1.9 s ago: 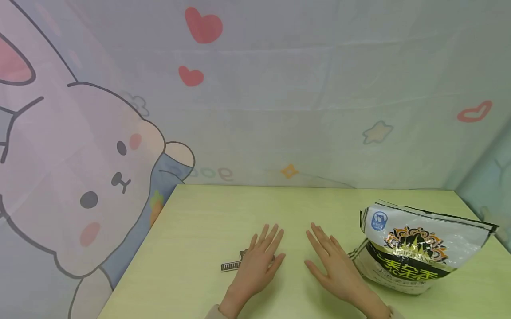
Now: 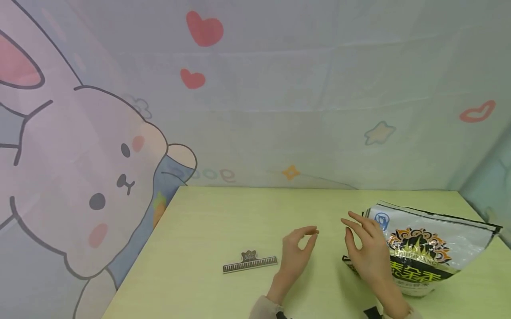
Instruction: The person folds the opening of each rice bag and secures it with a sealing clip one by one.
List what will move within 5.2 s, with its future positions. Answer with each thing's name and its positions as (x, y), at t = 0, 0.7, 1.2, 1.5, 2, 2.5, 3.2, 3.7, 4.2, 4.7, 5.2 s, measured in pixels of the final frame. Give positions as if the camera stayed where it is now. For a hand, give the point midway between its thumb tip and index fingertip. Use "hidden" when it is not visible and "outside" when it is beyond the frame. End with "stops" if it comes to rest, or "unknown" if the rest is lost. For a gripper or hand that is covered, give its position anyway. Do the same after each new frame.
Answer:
left hand: (312, 228) (329, 227) (342, 221) (341, 220) (348, 220) (360, 222) stops
right hand: (337, 221) (360, 215) (374, 210) (378, 206) (377, 204) (382, 203) (383, 203) (390, 205) (393, 207) (392, 208) (390, 210)

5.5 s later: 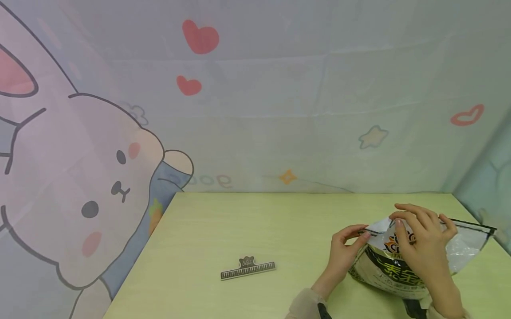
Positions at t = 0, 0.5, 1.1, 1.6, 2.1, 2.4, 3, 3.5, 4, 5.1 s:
left hand: (360, 227) (361, 226) (360, 227) (359, 227) (359, 227) (358, 227) (357, 227) (353, 230) (344, 232) (330, 242)

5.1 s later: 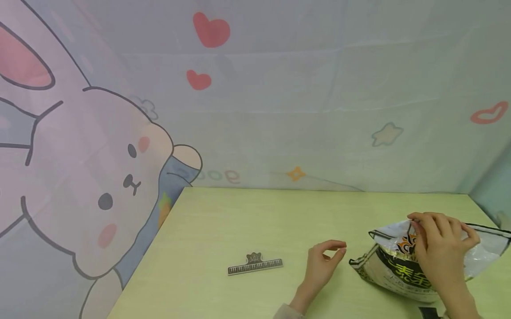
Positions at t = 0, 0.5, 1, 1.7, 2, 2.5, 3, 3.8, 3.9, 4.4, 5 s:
left hand: (339, 241) (326, 241) (312, 238) (290, 232) (282, 233) (273, 236) (262, 238) (256, 250) (255, 252) stops

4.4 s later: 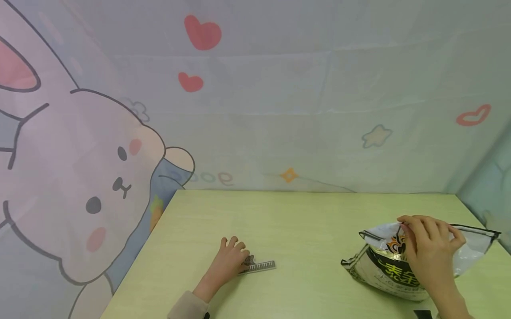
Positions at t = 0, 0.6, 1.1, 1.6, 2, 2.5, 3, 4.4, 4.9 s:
piano-key sealing clip: (252, 265) (252, 265) (252, 266) (252, 266) (253, 260) (255, 253) (263, 247) (283, 240) (296, 237)
left hand: (246, 256) (248, 258) (249, 255) (249, 254) (248, 252) (250, 248) (257, 244) (279, 235) (291, 235)

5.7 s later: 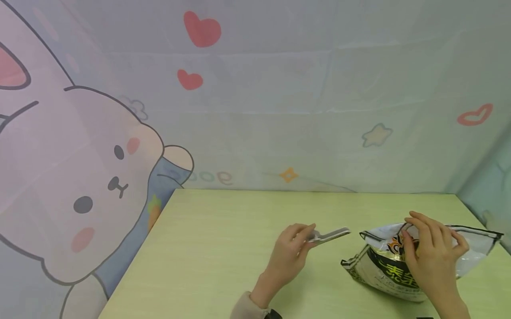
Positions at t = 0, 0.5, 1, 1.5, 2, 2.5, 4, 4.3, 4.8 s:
piano-key sealing clip: (323, 237) (335, 237) (336, 235) (340, 237) (341, 234) (345, 233) (349, 234) (351, 234) (355, 233)
left hand: (311, 230) (321, 232) (324, 231) (326, 231) (329, 227) (331, 226) (330, 226) (332, 224) (336, 223)

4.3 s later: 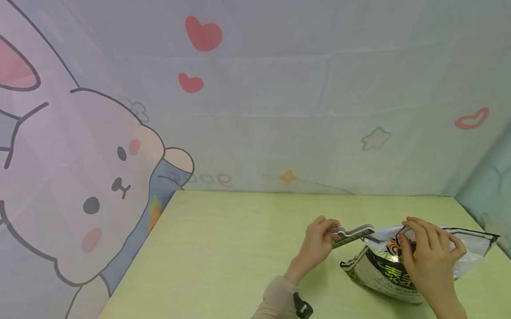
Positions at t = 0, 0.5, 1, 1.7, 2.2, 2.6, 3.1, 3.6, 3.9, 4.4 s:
piano-key sealing clip: (350, 236) (354, 235) (359, 233) (368, 231) (373, 230) (379, 229) (384, 228) (390, 228) (391, 227) (396, 226)
left hand: (331, 226) (335, 225) (341, 224) (344, 222) (347, 222) (350, 222) (354, 220) (358, 220) (360, 220) (364, 218)
right hand: (392, 224) (392, 223) (392, 224) (394, 223) (394, 222) (395, 223) (395, 222) (396, 222) (396, 221) (401, 219)

